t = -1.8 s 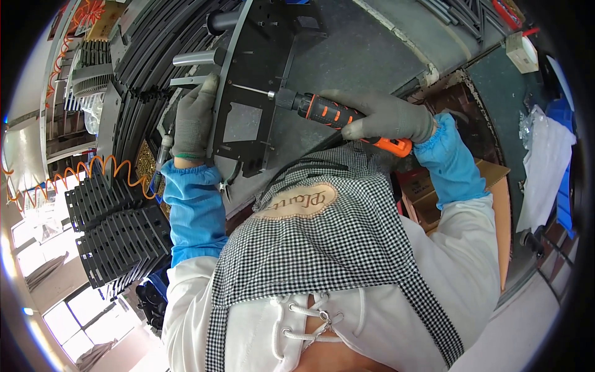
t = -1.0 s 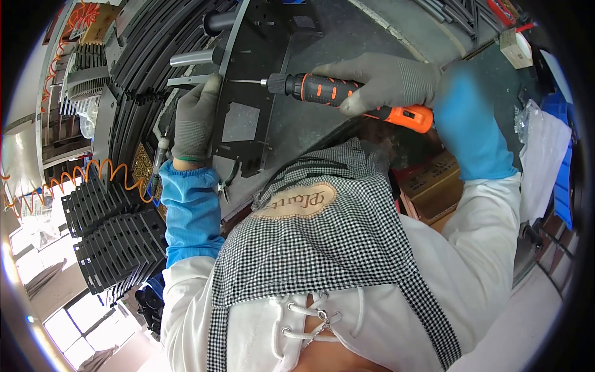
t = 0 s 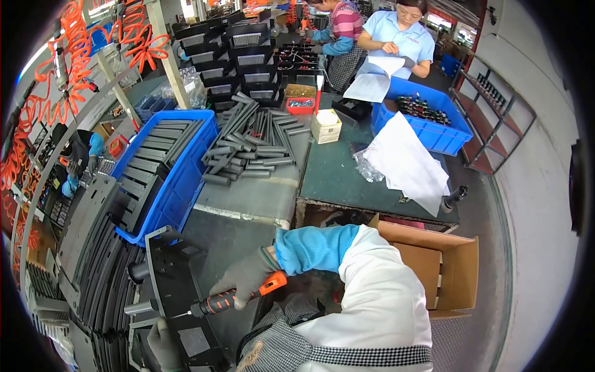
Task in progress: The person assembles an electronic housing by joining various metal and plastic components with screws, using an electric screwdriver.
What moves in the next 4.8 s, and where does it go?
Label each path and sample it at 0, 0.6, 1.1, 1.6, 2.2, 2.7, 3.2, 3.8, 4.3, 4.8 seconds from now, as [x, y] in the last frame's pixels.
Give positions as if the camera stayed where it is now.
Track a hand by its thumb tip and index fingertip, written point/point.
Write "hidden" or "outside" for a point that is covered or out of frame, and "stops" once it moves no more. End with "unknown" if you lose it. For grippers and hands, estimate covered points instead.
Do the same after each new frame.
orange and black electric screwdriver: [223, 300] [254, 217] hidden hidden [253, 217] stops
assembled gray metal housing: [175, 293] [164, 306] [159, 330] [144, 328] [170, 298] [158, 303] outside hidden hidden hidden
left hand: [159, 320]/[173, 328] outside/[196, 348] [204, 344]/[196, 337] [131, 341]/[132, 333] [140, 313]/[144, 305] outside/[122, 369] outside outside outside outside
right hand: [244, 308]/[219, 302] [254, 221]/[242, 208] [169, 279]/[149, 279] [175, 280]/[166, 278] [208, 323]/[199, 308] [208, 307]/[209, 306] [187, 344]/[181, 343] unknown

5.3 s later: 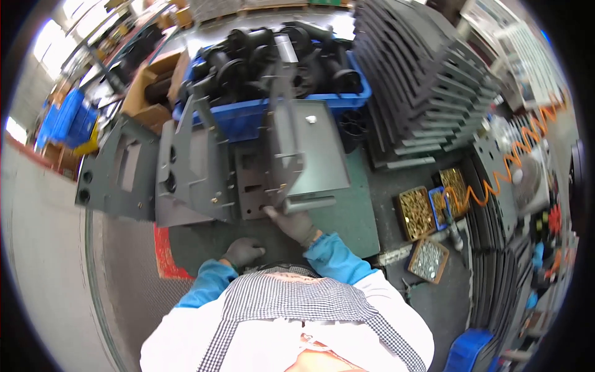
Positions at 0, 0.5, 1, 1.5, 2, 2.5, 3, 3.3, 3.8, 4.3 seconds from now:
gray metal side plate: [423, 37] [423, 37] [423, 37] [423, 37] [444, 8] hidden [534, 253] [477, 277] [381, 276] [358, 254]
left hand: [264, 251]/[262, 247] [267, 242]/[267, 242] [269, 248]/[269, 240] [274, 236]/[275, 234] [270, 232]/[271, 234] [278, 236]/[279, 235] [441, 231]/[452, 204] [458, 272]/[469, 243] [357, 275]/[366, 259] [338, 258]/[346, 236]
right hand: [268, 211]/[277, 198] [293, 219]/[297, 202] [402, 211]/[389, 198] [467, 60]/[468, 50] [461, 24]/[462, 31] unknown

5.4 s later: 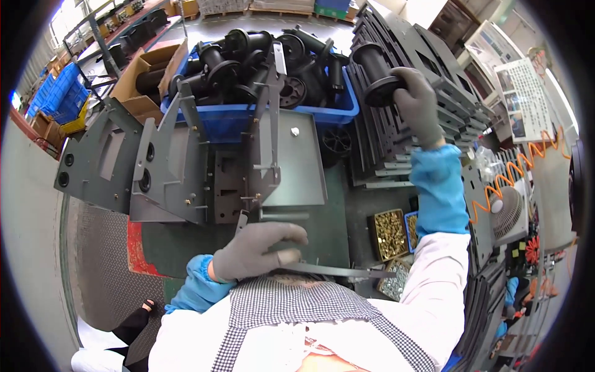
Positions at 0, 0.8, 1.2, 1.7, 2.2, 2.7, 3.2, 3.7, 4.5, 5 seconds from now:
gray metal side plate: [311, 270] hidden hidden [369, 287] stops
black flanged plastic spool: [377, 74] [363, 290] [337, 312] [359, 352] outside outside outside outside outside outside
left hand: [295, 257]/[302, 239] [369, 275]/[379, 273] [368, 317]/[375, 307] [388, 360]/[402, 332] outside/[390, 369] [380, 368]/[390, 353] outside outside outside outside
right hand: [403, 91]/[394, 73] [396, 289]/[408, 271] [370, 318]/[380, 301] [388, 360]/[397, 348] outside outside outside outside outside outside

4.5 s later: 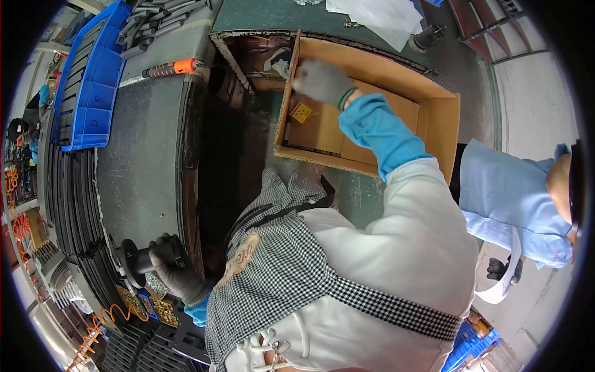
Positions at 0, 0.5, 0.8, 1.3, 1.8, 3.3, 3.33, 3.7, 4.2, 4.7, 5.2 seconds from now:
black flanged plastic spool: [153, 259] [170, 245] [175, 229] [201, 199] [186, 212] [191, 319] [189, 318] [177, 309] outside outside [272, 371]
black spoked plastic ring: hidden hidden hidden hidden hidden [217, 368] [217, 368] [217, 368] [217, 368] outside outside
small yellow label packet: [300, 113] [310, 111] [320, 112] [340, 113] stops
left hand: [152, 258]/[154, 241] [170, 246]/[178, 230] [186, 227]/[183, 211] [238, 212]/[209, 173] [223, 216]/[201, 200] [192, 314]/[184, 315] [191, 312]/[182, 314] [179, 303]/[172, 306] outside [267, 371]/outside [258, 366]/outside
right hand: [292, 83]/[301, 78] [315, 120]/[317, 101] [313, 108]/[321, 86] [226, 227]/[195, 194] [197, 224]/[179, 208] [158, 298]/[156, 293] [156, 294]/[154, 290] [142, 272]/[139, 269] [191, 354]/[190, 358] [217, 359]/[215, 362] outside

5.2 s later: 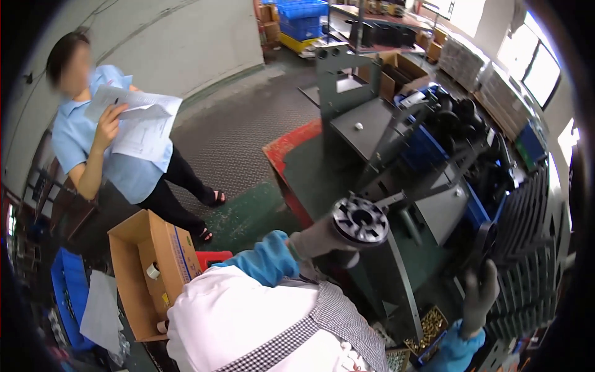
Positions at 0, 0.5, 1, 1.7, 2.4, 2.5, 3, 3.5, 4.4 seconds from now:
black flanged plastic spool: [356, 228] [370, 257] [357, 251] [370, 279] [362, 281] [361, 281] [354, 284] [373, 300] [371, 351]
black spoked plastic ring: [484, 244] [398, 263] [389, 268] [399, 305] [385, 305] [380, 305] [375, 304] [375, 304] [379, 353]
left hand: [358, 252]/[366, 212] [368, 284]/[386, 253] [362, 287]/[384, 257] [358, 304]/[391, 283] [352, 304]/[384, 283] [352, 306]/[384, 285] [346, 306]/[376, 285] [362, 318]/[388, 300] [352, 356]/[371, 355]
right hand: [472, 273]/[482, 259] [381, 306]/[416, 271] [388, 308]/[417, 276] [368, 340]/[404, 323] [356, 342]/[391, 326] [354, 342]/[389, 326] [353, 341]/[384, 321] [348, 324]/[413, 293] [350, 348]/[385, 370]

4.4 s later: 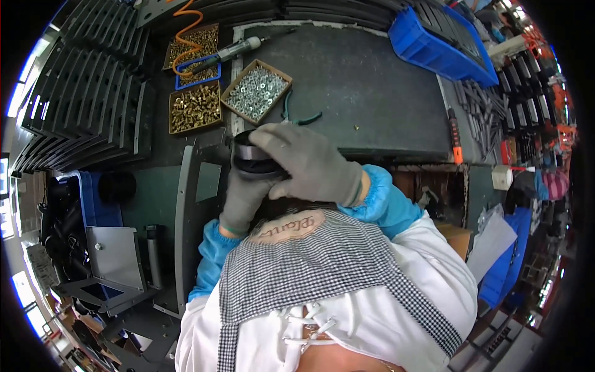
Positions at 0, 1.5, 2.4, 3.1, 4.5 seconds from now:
black flanged plastic spool: [258, 167] [285, 164] [301, 153] [298, 148] [384, 173]
black spoked plastic ring: [251, 149] [273, 134] [296, 130] [306, 136] [394, 175]
green-handled pliers: [296, 116] [290, 123] hidden [405, 75] [413, 193]
left hand: [282, 178]/[262, 146] [291, 157]/[245, 130] [307, 157]/[272, 126] [307, 152]/[286, 116] [380, 191]/[405, 154]
right hand: [279, 195]/[255, 137] [300, 137]/[280, 108] [356, 127]/[343, 93] [388, 107]/[403, 75] [398, 216]/[410, 193]

